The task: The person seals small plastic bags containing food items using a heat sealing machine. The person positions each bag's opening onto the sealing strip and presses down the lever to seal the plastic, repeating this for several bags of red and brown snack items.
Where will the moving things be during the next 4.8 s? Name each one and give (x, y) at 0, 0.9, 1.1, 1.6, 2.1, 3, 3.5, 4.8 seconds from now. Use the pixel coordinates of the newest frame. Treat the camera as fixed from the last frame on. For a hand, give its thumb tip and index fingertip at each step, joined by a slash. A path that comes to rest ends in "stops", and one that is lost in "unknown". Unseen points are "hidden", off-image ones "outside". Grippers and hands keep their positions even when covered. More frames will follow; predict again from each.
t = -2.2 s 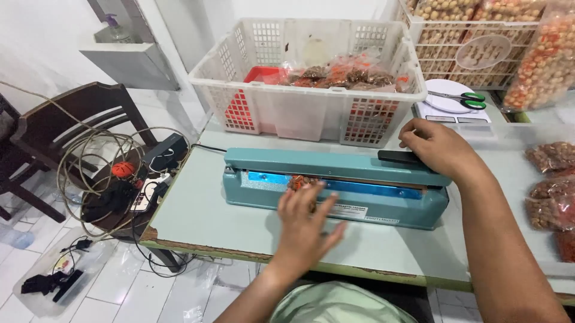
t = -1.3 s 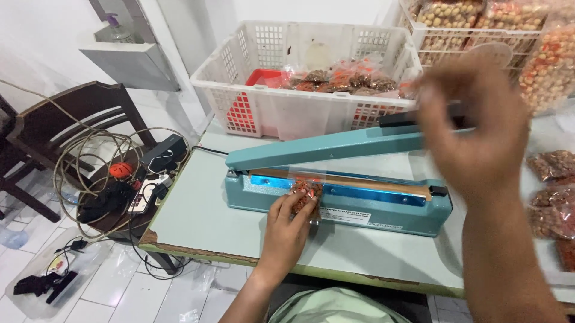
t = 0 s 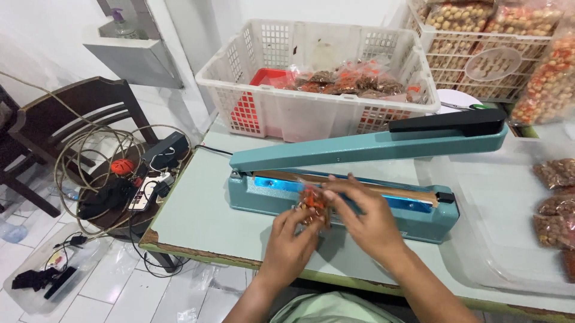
small bag of brown and red snacks: (314, 204) (369, 243) (370, 243) (365, 206) (390, 222) outside hidden hidden
left hand: (314, 229)/(321, 218) (361, 221)/(362, 228) (365, 222)/(366, 228) (353, 208)/(360, 198) (376, 245)/(373, 220) (333, 230)/(344, 232) (340, 234)/(347, 235) (344, 237)/(351, 234)
right hand: (329, 199)/(321, 188) (393, 232)/(381, 218) (387, 232)/(377, 227) (388, 241)/(386, 235) (395, 231)/(388, 204) outside outside outside

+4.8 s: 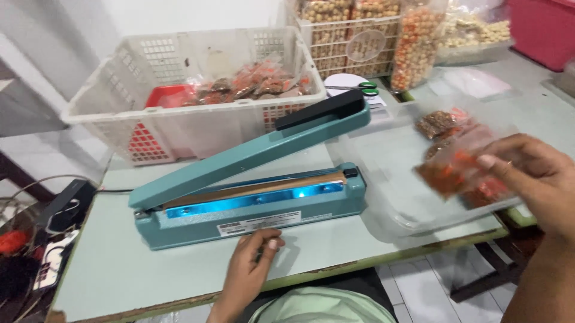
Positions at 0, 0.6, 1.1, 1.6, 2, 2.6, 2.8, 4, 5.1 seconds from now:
small bag of red-orange snacks: (452, 168) (276, 234) (282, 233) (287, 233) (286, 226) (290, 230) (287, 231) (282, 233) (252, 224)
left hand: (273, 242)/(281, 236) (279, 256)/(276, 246) (281, 250)/(283, 236) (286, 250)/(277, 251) (283, 238)/(278, 248) (284, 244)/(278, 252) (284, 244)/(277, 248) (278, 244)/(272, 228) (244, 237)/(242, 216)
right hand: (482, 159)/(482, 159) (292, 231)/(285, 206) (290, 252)/(280, 242) (294, 248)/(283, 240) (296, 241)/(284, 239) (294, 241)/(282, 236) (292, 244)/(281, 241) (284, 233)/(273, 224) (272, 223)/(275, 222)

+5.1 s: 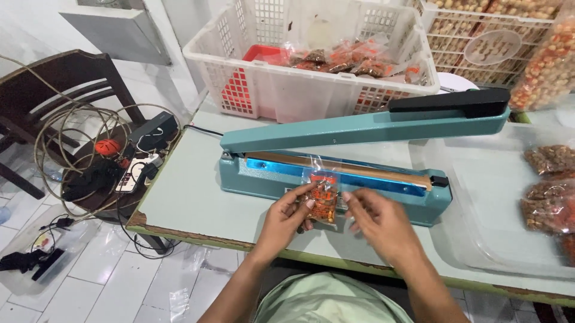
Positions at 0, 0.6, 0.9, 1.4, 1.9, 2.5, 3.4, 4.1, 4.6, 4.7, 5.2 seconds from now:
teal heat sealer lever with black grip: (364, 128) (364, 128) (364, 128) (364, 128) (364, 128) (364, 128) (339, 155) stops
small bag of red-orange snacks: (322, 195) (307, 187) (308, 185) (307, 184) (307, 184) (307, 183) (306, 185) (301, 182) stops
left hand: (311, 204)/(313, 184) (296, 203)/(303, 184) (295, 200)/(298, 180) (294, 198)/(297, 178) (293, 198)/(296, 178) (291, 199)/(296, 181) (290, 199)/(295, 181) (360, 206)/(357, 181) (465, 202)/(458, 145) (460, 201)/(456, 147) (450, 208)/(451, 151)
right hand: (347, 199)/(345, 200) (303, 188)/(302, 164) (300, 182)/(304, 162) (299, 174)/(294, 159) (319, 181)/(318, 163) (482, 21)/(465, 16) (406, 121)/(413, 131) (402, 119)/(409, 136) (405, 126)/(422, 140) (405, 126)/(415, 139) (401, 130)/(401, 133)

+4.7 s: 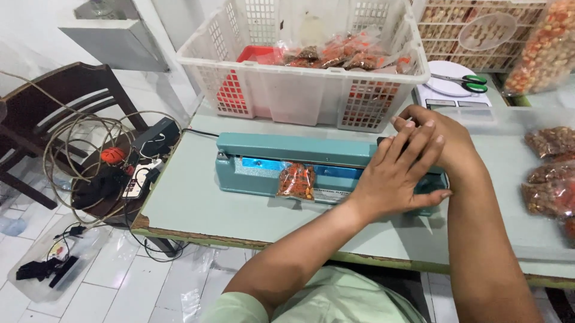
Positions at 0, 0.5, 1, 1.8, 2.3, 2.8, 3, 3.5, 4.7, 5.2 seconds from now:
left hand: (450, 193)/(442, 139) (442, 200)/(438, 143) (443, 200)/(438, 144) (441, 197)/(439, 146) stops
right hand: (394, 120)/(406, 133) (390, 124)/(392, 127) (391, 124)/(392, 128) (394, 124)/(396, 128) stops

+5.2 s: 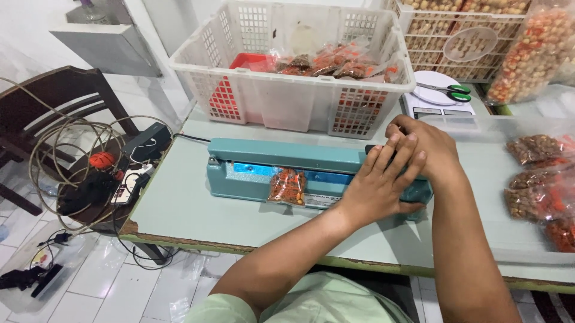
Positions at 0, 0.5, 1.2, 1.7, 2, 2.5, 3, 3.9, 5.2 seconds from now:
teal heat sealer lever with black grip: (321, 156) (323, 157) (341, 130) stops
small bag of red-orange snacks: (287, 187) (287, 187) (291, 184) (284, 177) (284, 180) (344, 212) (338, 220) (316, 216) (462, 6)
left hand: (430, 202)/(428, 155) (339, 212)/(331, 188) (296, 198)/(301, 184) (287, 182)/(285, 169) (284, 193)/(282, 177) (349, 249)/(350, 228) (331, 208)/(333, 209) (300, 194)/(303, 205) (314, 228)/(316, 236)
right hand: (388, 128)/(388, 132) (391, 124)/(391, 136) (425, 35)/(427, 40) (464, 144)/(467, 136) (402, 195)/(403, 190) (351, 205)/(339, 190) (349, 210)/(338, 206) (359, 218)/(352, 209) (464, 24)/(443, 10)

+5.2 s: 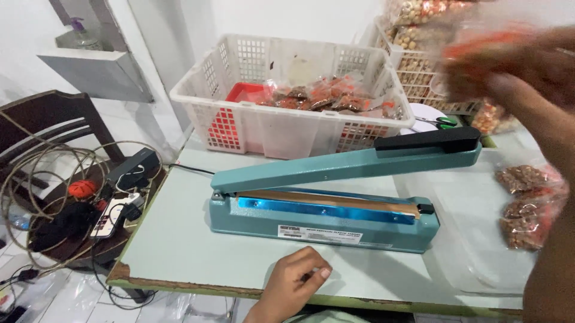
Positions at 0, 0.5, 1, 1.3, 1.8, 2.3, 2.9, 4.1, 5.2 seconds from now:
small bag of brown nuts: (525, 231) (525, 231) (525, 231) (525, 231) (525, 231) (524, 246) (341, 261) (340, 253) (339, 253)
left hand: (327, 266)/(327, 273) (327, 263)/(331, 270) (337, 264)/(339, 264) (338, 265)/(340, 264) (339, 265)/(339, 265) (338, 267)/(339, 264) (348, 271)/(351, 251) (339, 267)/(332, 263) (336, 265)/(340, 262)
right hand: (479, 77)/(456, 62) (431, 38)/outside outside outside outside (558, 245)/(543, 233) (369, 232)/(366, 228) (341, 270)/(334, 255) (346, 270)/(335, 260)

